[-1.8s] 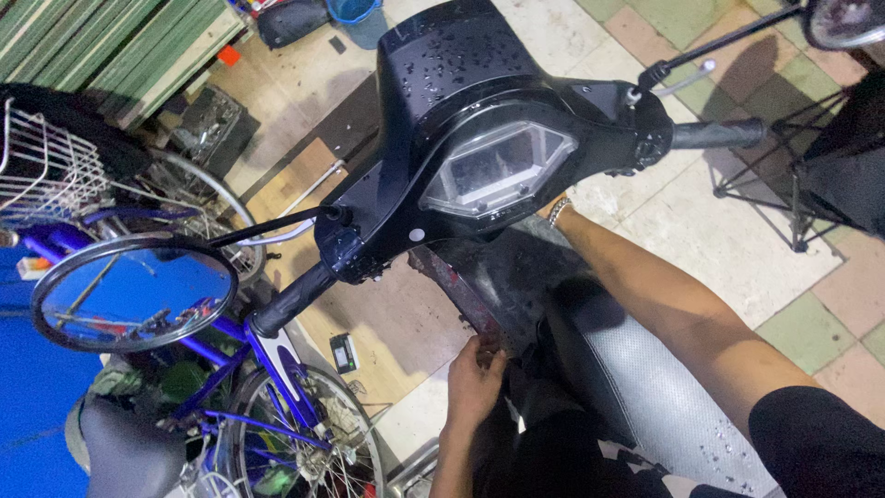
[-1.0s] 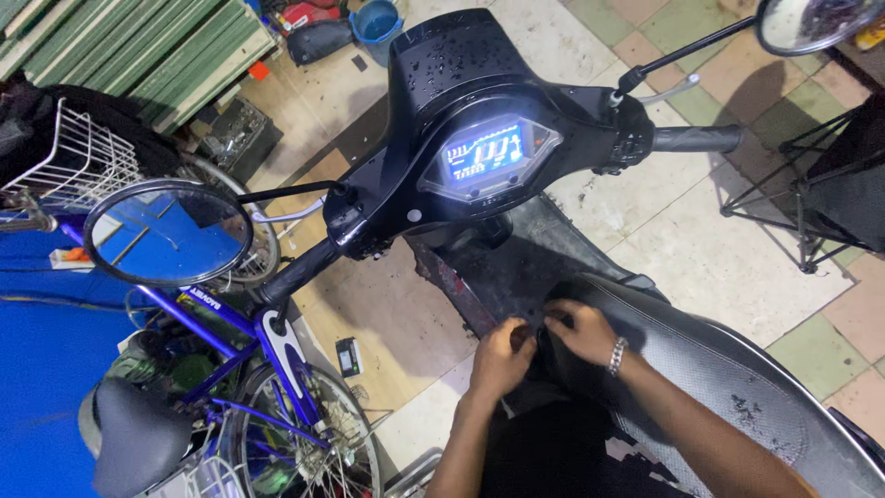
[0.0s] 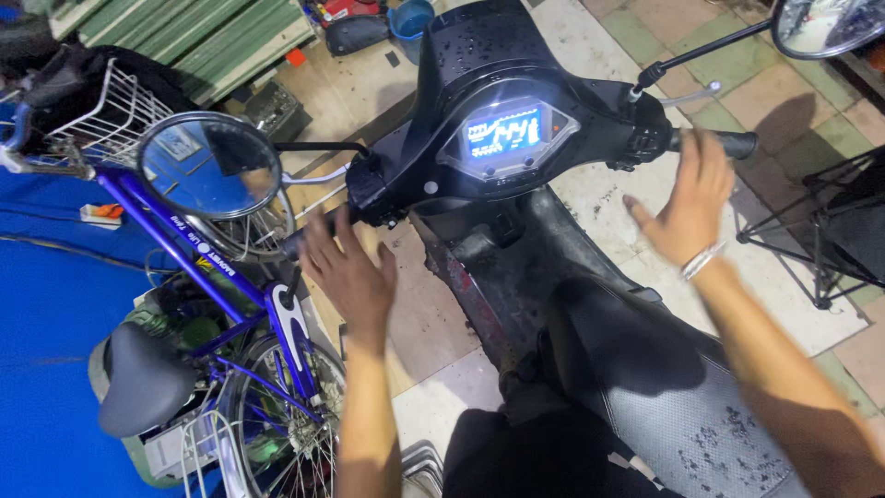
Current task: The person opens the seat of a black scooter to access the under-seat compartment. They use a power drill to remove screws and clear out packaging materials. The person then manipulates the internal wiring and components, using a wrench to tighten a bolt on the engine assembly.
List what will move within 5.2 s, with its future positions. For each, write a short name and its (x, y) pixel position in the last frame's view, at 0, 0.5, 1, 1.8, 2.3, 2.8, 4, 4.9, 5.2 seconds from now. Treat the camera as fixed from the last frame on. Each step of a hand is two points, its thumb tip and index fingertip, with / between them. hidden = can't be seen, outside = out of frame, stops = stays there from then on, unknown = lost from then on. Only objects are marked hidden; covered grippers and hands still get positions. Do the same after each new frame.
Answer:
black scooter handlebar with display: (502, 140) (500, 142) (495, 152) (487, 154) stops
left hand: (385, 250)/(347, 213) (363, 231)/(339, 189) (381, 266)/(343, 226) (382, 279)/(357, 265) stops
right hand: (620, 203)/(673, 140) (623, 171)/(648, 100) (629, 148)/(618, 67) (631, 145)/(622, 59) (624, 141)/(631, 64) (623, 139)/(650, 70) stops

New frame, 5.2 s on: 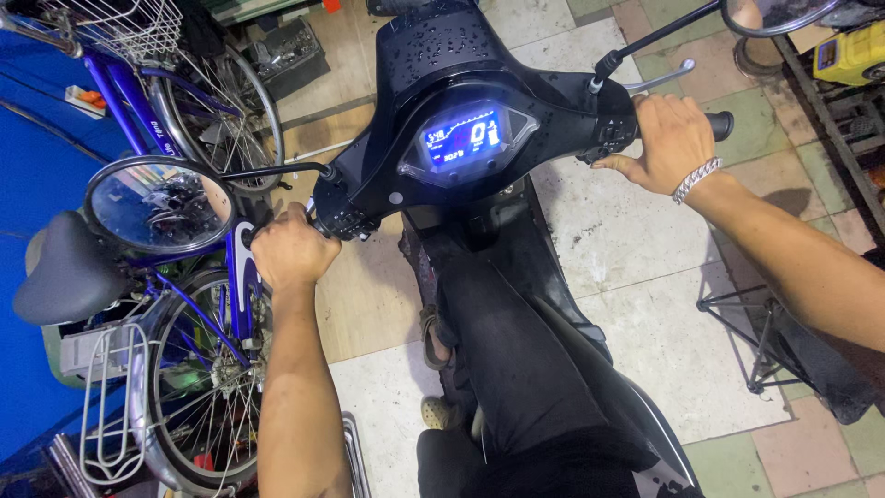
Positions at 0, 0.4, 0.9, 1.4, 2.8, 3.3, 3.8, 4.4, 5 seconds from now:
black scooter handlebar with display: (463, 142) (463, 144) (466, 147) (463, 138) (455, 111) stops
scooter ignition key: (509, 191) (509, 191) (510, 212) hidden (506, 181) (506, 181) (511, 175) (505, 179) hidden
black scooter seat with white underside: (647, 426) (647, 426) (647, 426) (647, 426) (647, 426) (647, 426) (647, 426) outside outside
left hand: (327, 234)/(302, 220) (328, 237)/(298, 198) (330, 241)/(296, 216) (321, 267)/(299, 247) outside (481, 243)/(484, 247) (501, 159)/(508, 161) (446, 308)/(449, 318) (465, 329)/(469, 327)
right hand: (596, 169)/(640, 102) (586, 173)/(641, 120) (515, 174)/(501, 183) (523, 176)/(509, 176) outside outside (565, 495)/outside outside (333, 458)/(408, 408)

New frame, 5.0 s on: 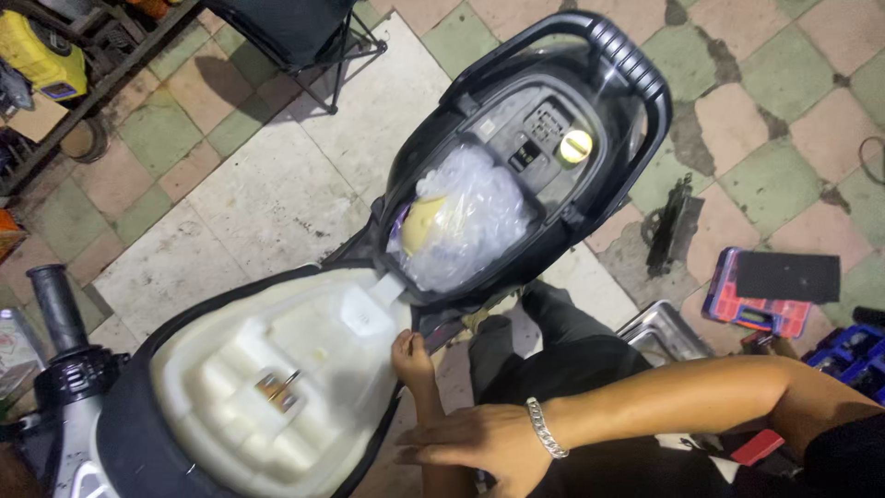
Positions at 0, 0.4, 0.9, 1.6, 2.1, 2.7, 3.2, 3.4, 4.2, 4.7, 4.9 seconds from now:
left hand: (411, 333)/(410, 326) (425, 315)/(422, 309) (562, 274)/(564, 267) (798, 393)/(787, 390) (742, 364)/(733, 361) (738, 354)/(722, 350) (770, 388)/(768, 387) (793, 413)/(793, 414) outside/(877, 397) (871, 420)/(853, 413) (871, 415)/(869, 411)
right hand: outside/(409, 454) (440, 459)/(408, 398) (595, 365)/(600, 318) outside outside outside outside outside outside/(880, 392) (839, 380)/(831, 387) (850, 378)/(845, 384)

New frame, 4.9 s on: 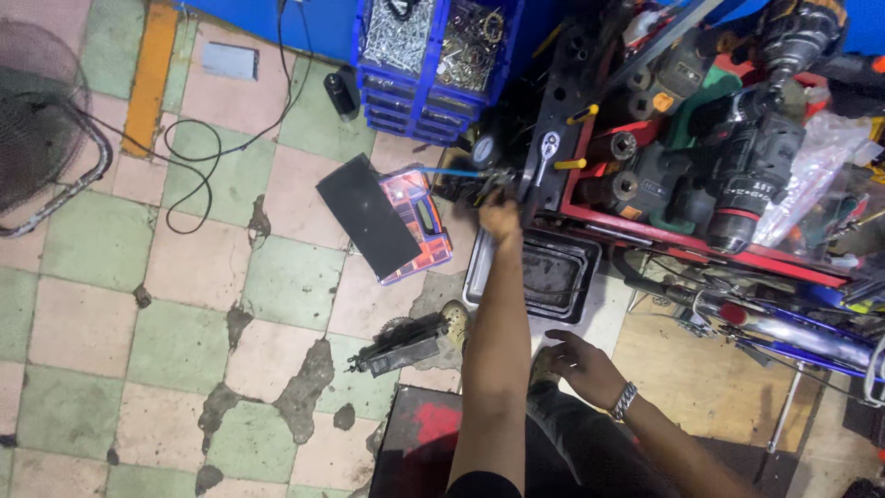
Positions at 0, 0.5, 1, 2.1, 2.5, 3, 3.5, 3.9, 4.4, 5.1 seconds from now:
tire inflator gauge with blue hose: (485, 165) (486, 173) (493, 183) hidden hidden hidden hidden hidden hidden hidden
black and red cordless impact driver: hidden hidden hidden (827, 241) (764, 414) (867, 465) outside outside outside outside
long screwdriver bit: hidden hidden hidden hidden hidden (613, 239) outside outside outside outside
left hand: (510, 184)/(502, 179) (506, 181)/(504, 178) (521, 191)/(501, 180) (540, 368)/(535, 360) (648, 255)/(647, 255) (649, 235)/(644, 229) outside outside outside outside
right hand: (556, 364)/(550, 334) (567, 362)/(562, 335) (597, 342)/(596, 319) (756, 274)/(786, 249) (717, 446)/(715, 422) (818, 476)/(805, 448) outside outside outside outside

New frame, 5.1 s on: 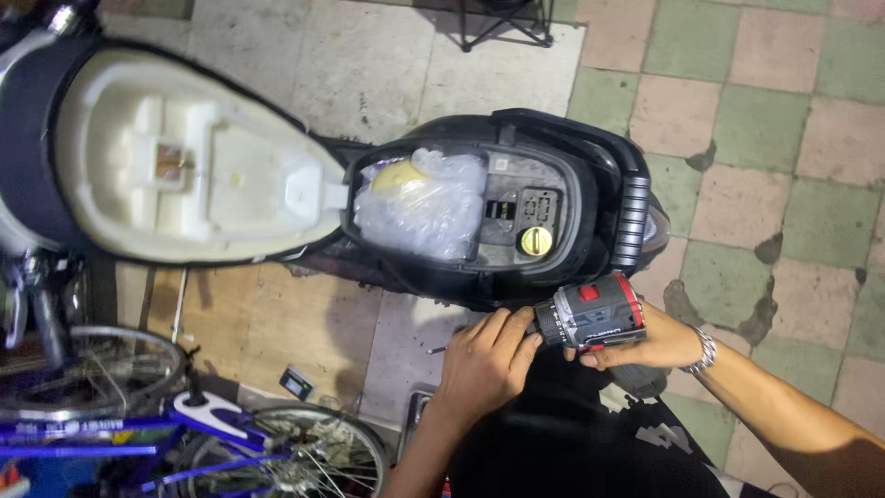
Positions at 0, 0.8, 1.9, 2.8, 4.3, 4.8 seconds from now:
black and red cordless impact driver: (595, 318) (566, 293) (525, 227) (511, 243) (505, 246) (490, 246)
long screwdriver bit: (463, 344) (519, 242) hidden hidden (508, 202) (511, 199)
left hand: (533, 334)/(523, 316) (515, 239)/(497, 227) (509, 228)/(511, 217) (488, 215)/(495, 202) (496, 201)/(508, 197) (511, 229)/(517, 222)
right hand: (587, 362)/(571, 340) (540, 307)/(556, 305) (536, 241)/(546, 234) (536, 262)/(542, 209) (522, 266)/(532, 222) (506, 271)/(522, 223)

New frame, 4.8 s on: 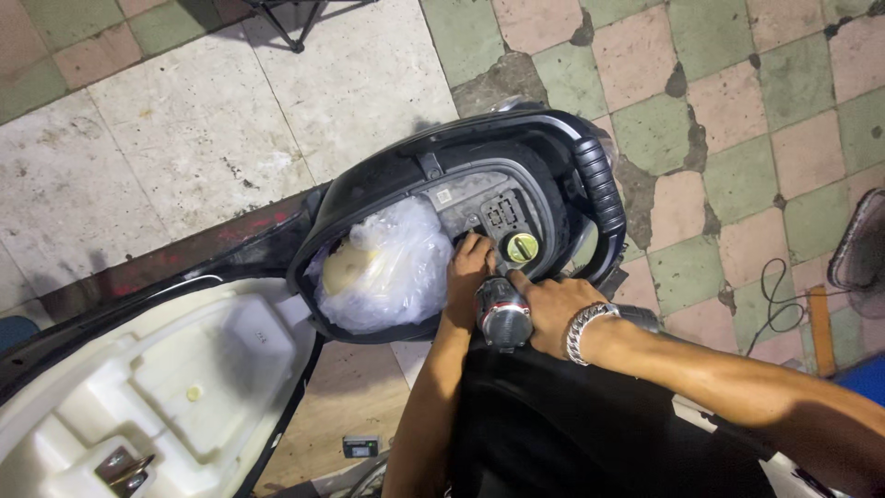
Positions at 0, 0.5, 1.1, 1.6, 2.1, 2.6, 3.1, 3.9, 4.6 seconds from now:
black and red cordless impact driver: (506, 313) (543, 276) (533, 260) (541, 228) (524, 240) (500, 237) (533, 230) (620, 245) (498, 319)
long screwdriver bit: (491, 249) (493, 246) hidden hidden hidden hidden hidden (531, 243) (478, 295)
left hand: (493, 253)/(494, 242) (492, 254)/(486, 245) (472, 249)/(474, 251) (484, 219)/(471, 219) (484, 209)/(479, 210) (481, 233)/(473, 213) (477, 220)/(480, 202) (475, 214)/(472, 201) (387, 347)/(382, 345)
right hand: (539, 332)/(518, 268) (574, 300)/(548, 237) (553, 284)/(535, 224) (540, 265)/(533, 242) (528, 259)/(531, 240) (525, 261)/(530, 237) (553, 260)/(555, 237) (607, 286)/(602, 263) (504, 347)/(488, 340)

